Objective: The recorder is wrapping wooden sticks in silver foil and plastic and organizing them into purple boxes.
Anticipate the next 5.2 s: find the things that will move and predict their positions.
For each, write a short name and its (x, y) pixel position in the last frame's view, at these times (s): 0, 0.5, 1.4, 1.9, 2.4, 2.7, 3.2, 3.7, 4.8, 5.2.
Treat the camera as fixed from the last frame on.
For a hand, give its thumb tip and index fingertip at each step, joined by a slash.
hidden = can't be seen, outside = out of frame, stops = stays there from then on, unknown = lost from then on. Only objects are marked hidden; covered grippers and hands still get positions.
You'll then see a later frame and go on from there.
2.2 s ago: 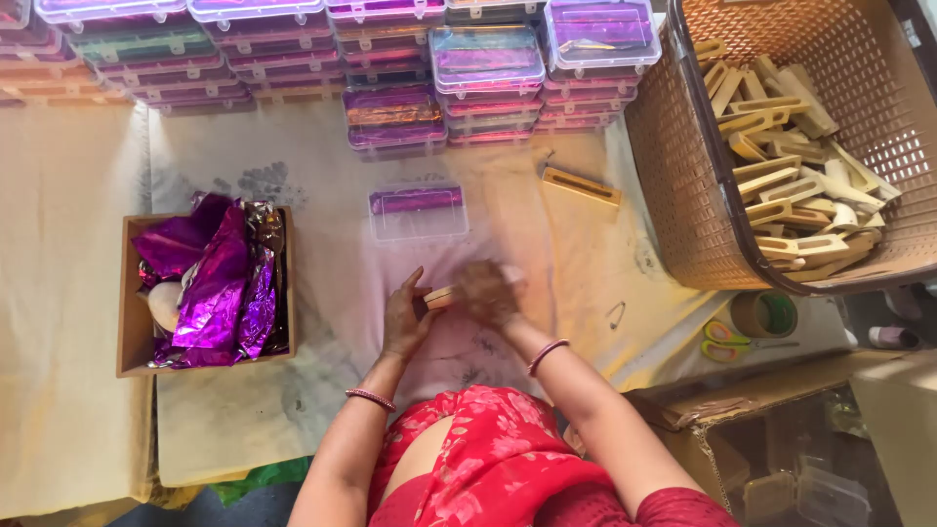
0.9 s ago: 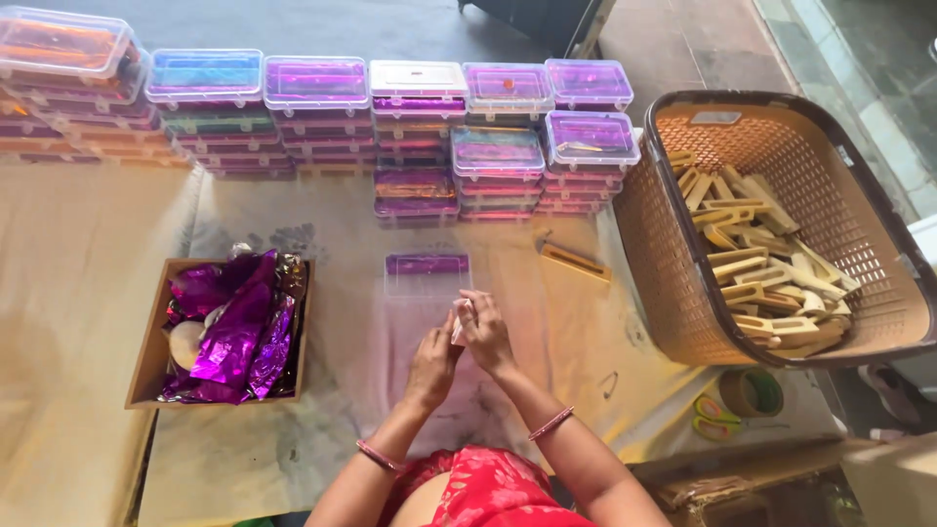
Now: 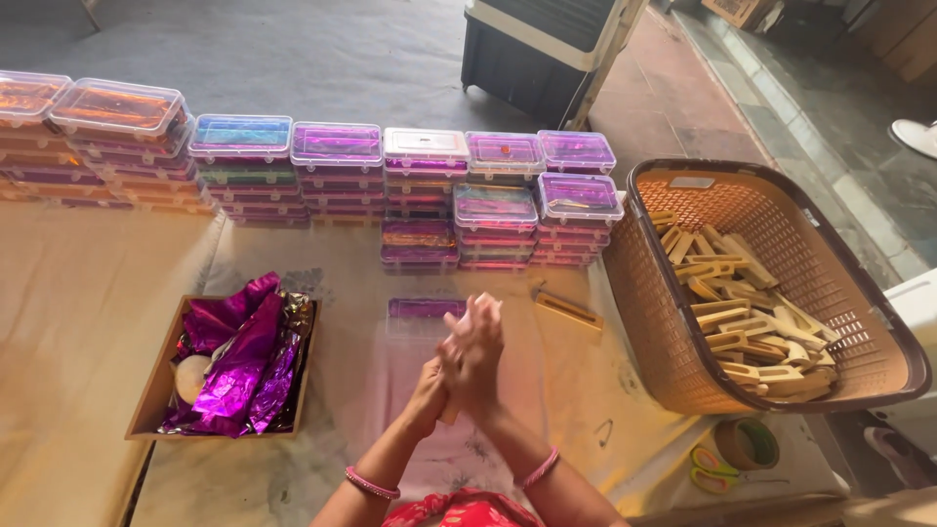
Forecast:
slotted wooden stick: (449, 407) (453, 320) (454, 361) (449, 386) (460, 376) (467, 370) (456, 343) (463, 369) (450, 338) (460, 356)
pale pink wiping cloth: (477, 312) (459, 320) (470, 293) (466, 292) (452, 326) (481, 345) (467, 306) (501, 294) (493, 296) (500, 312)
left hand: (454, 352)/(472, 347) (446, 343)/(447, 318) (447, 349)/(465, 329) (447, 350)/(465, 342) (444, 356)/(459, 345) (460, 370)/(462, 341) (443, 348)/(447, 320) (458, 357)/(468, 345) (415, 340)/(416, 331) (454, 363)/(444, 369)
right hand: (439, 349)/(455, 312) (463, 333)/(476, 307) (467, 356)/(475, 315) (450, 326)/(463, 293) (416, 394)/(426, 342) (473, 324)/(480, 333) (478, 357)/(474, 325) (508, 299)/(524, 277) (511, 313)/(505, 305) (501, 318)/(499, 309)

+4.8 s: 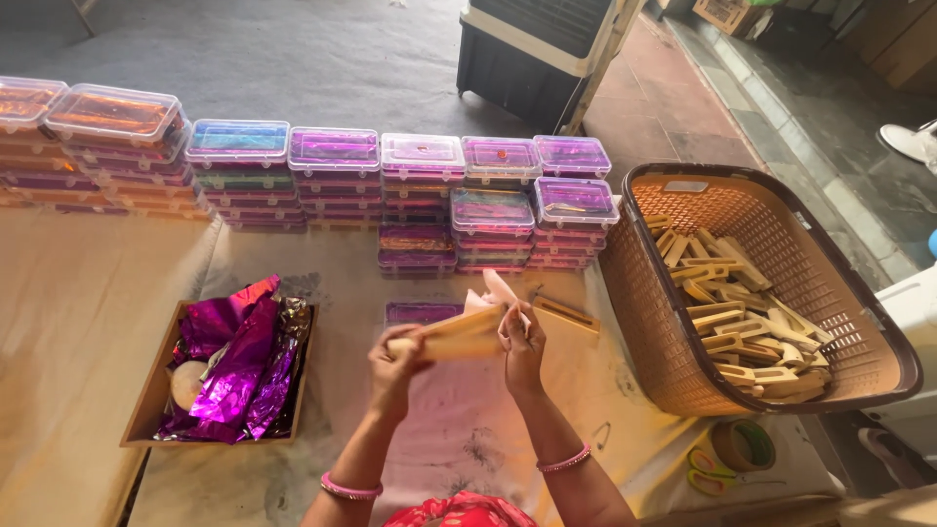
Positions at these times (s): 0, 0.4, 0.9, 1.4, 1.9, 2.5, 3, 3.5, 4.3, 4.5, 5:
slotted wooden stick: (451, 337) (461, 354) (458, 363) (479, 329) (471, 360) (468, 357) (438, 327) (430, 344) (485, 390) (452, 394) (471, 390)
pale pink wiping cloth: (493, 296) (501, 311) (479, 305) (493, 323) (506, 301) (489, 352) (441, 349) (436, 375) (439, 391) (479, 377) (433, 391)
left hand: (417, 337)/(418, 330) (455, 361)/(445, 368) (451, 351)/(469, 339) (440, 337)/(470, 333) (454, 364)/(473, 357) (453, 367)/(451, 348) (439, 342)/(447, 330) (418, 347)/(427, 334) (435, 416)/(430, 392) (441, 409)/(434, 388) (423, 414)/(426, 395)
right hand: (511, 312)/(505, 305) (502, 316)/(500, 308) (461, 345)/(485, 311) (447, 381)/(461, 333) (526, 293)/(514, 303) (487, 326)/(481, 335) (429, 377)/(442, 335) (440, 390)/(451, 348) (438, 408)/(436, 379) (473, 399)/(471, 371) (438, 401)/(429, 371)

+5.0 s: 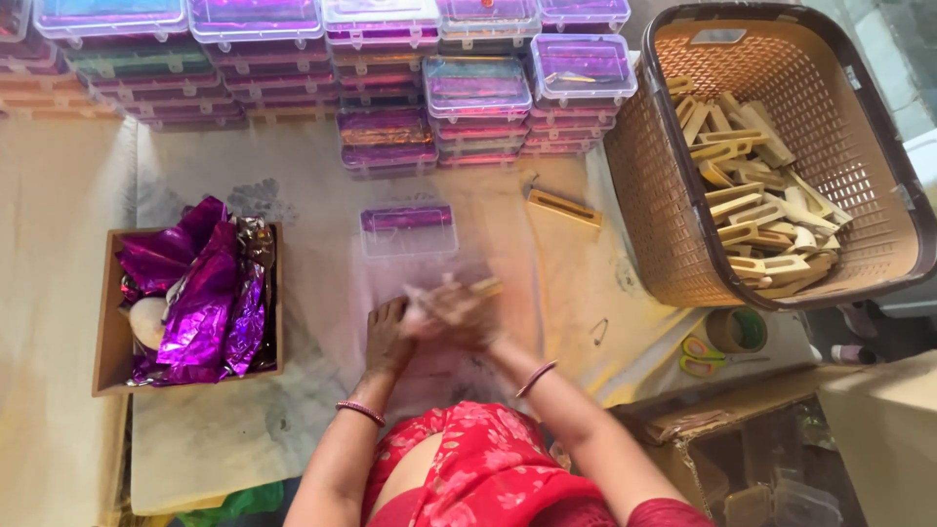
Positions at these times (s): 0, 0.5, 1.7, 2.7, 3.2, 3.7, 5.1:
slotted wooden stick: (461, 300) (443, 304) (462, 296) (467, 304) (444, 326) (462, 304) (435, 331)
pale pink wiping cloth: (422, 310) (466, 290) (424, 298) (473, 283) (432, 316) (407, 329) (426, 300)
left hand: (412, 328)/(414, 309) (430, 324)/(417, 307) (429, 328)/(418, 317) (456, 323)/(454, 291) (431, 318)/(440, 318) (436, 316)/(449, 314) (424, 314)/(440, 316)
right hand: (428, 319)/(415, 291) (465, 296)/(466, 272) (427, 309)/(430, 293) (483, 306)/(474, 280) (438, 332)/(430, 302) (428, 325)/(418, 318) (445, 300)/(445, 299)

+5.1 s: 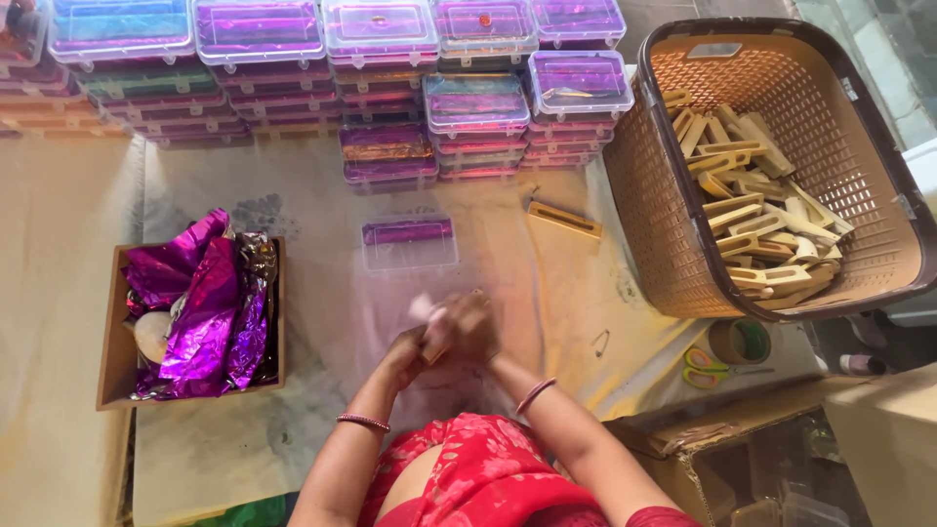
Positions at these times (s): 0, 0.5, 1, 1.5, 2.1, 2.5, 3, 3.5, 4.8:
slotted wooden stick: (439, 343) (450, 335) (453, 324) (456, 313) (441, 317) (423, 326) (455, 312) (441, 318) (429, 337)
pale pink wiping cloth: (429, 312) (454, 299) (438, 304) (399, 328) (477, 292) (435, 311) (403, 316) (478, 290) (414, 331)
left hand: (429, 326)/(445, 327) (439, 326)/(450, 326) (433, 328)/(434, 313) (416, 338)/(408, 309) (425, 341)/(418, 318) (416, 340)/(401, 307) (408, 338)/(407, 328) (414, 342)/(409, 322) (404, 349)/(399, 340)
right hand: (449, 312)/(448, 311) (458, 307)/(454, 293) (446, 321)/(447, 302) (414, 338)/(411, 314) (484, 299)/(480, 282) (441, 330)/(436, 301) (416, 332)/(410, 304) (469, 317)/(465, 296) (414, 346)/(410, 315)

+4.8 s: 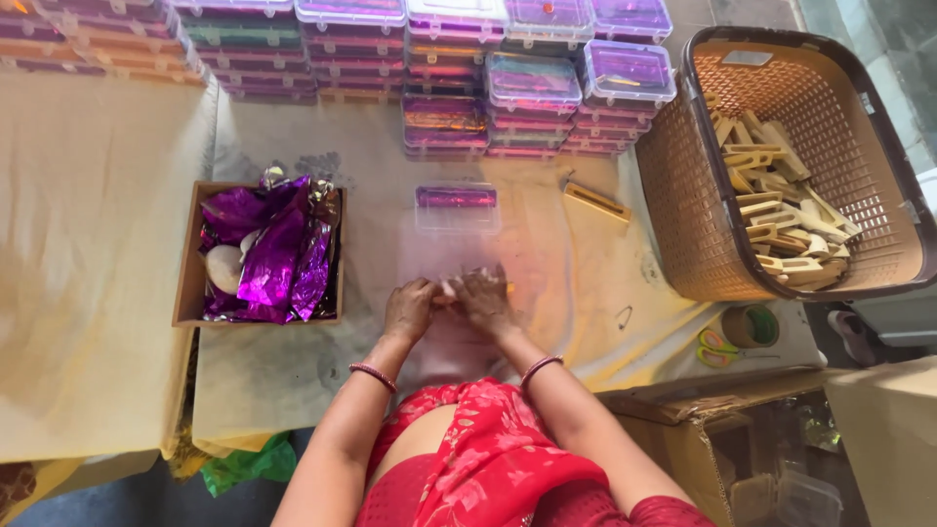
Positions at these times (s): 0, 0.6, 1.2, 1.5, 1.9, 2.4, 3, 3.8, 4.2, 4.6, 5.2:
slotted wooden stick: (466, 294) (461, 293) (472, 287) (464, 290) (477, 284) (483, 283) (495, 286) (478, 291) (473, 289) (501, 284) (481, 291)
pale pink wiping cloth: (451, 288) (478, 266) (505, 283) (469, 267) (514, 265) (461, 381) (444, 288) (466, 278) (505, 287) (448, 292) (513, 284)
right hand: (450, 302)/(449, 273) (485, 281)/(486, 258) (517, 299)/(503, 269) (475, 276)/(471, 259) (507, 290)/(505, 271) (469, 389)/(466, 379) (447, 299)/(440, 274) (481, 299)/(480, 272) (499, 303)/(498, 274) (459, 310)/(457, 280) (505, 300)/(506, 271)

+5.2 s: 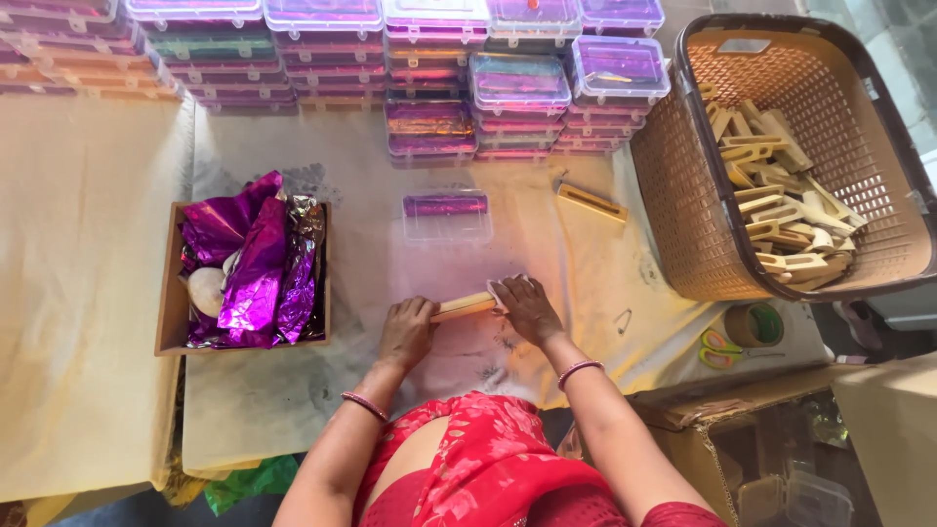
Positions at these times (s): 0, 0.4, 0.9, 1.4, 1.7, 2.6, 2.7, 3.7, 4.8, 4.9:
slotted wooden stick: (464, 306) (463, 291) (470, 313) (452, 297) (394, 323) (394, 323) (394, 323) (394, 323) (453, 315) (476, 314)
pale pink wiping cloth: (501, 294) (487, 291) (496, 271) (567, 259) (551, 258) stops
silver foil sheet: hidden hidden hidden hidden hidden (292, 225) (292, 225) (338, 272) (417, 278) (416, 278)
left hand: (436, 323)/(436, 309) (449, 296)/(456, 285) (460, 302)/(474, 310) (436, 305)/(444, 283) (340, 278)/(336, 261) (295, 295)/(281, 272) (292, 296)/(272, 267) (288, 293)/(270, 269) (406, 320)/(398, 297) (412, 332)/(399, 297)
right hand: (494, 310)/(493, 281) (471, 304)/(471, 276) (495, 264)/(488, 266) (502, 262)/(531, 233) (467, 264)/(483, 227) (331, 271)/(315, 262) (332, 270)/(315, 260) (376, 266)/(366, 263) (479, 321)/(474, 300) (502, 323)/(499, 303)

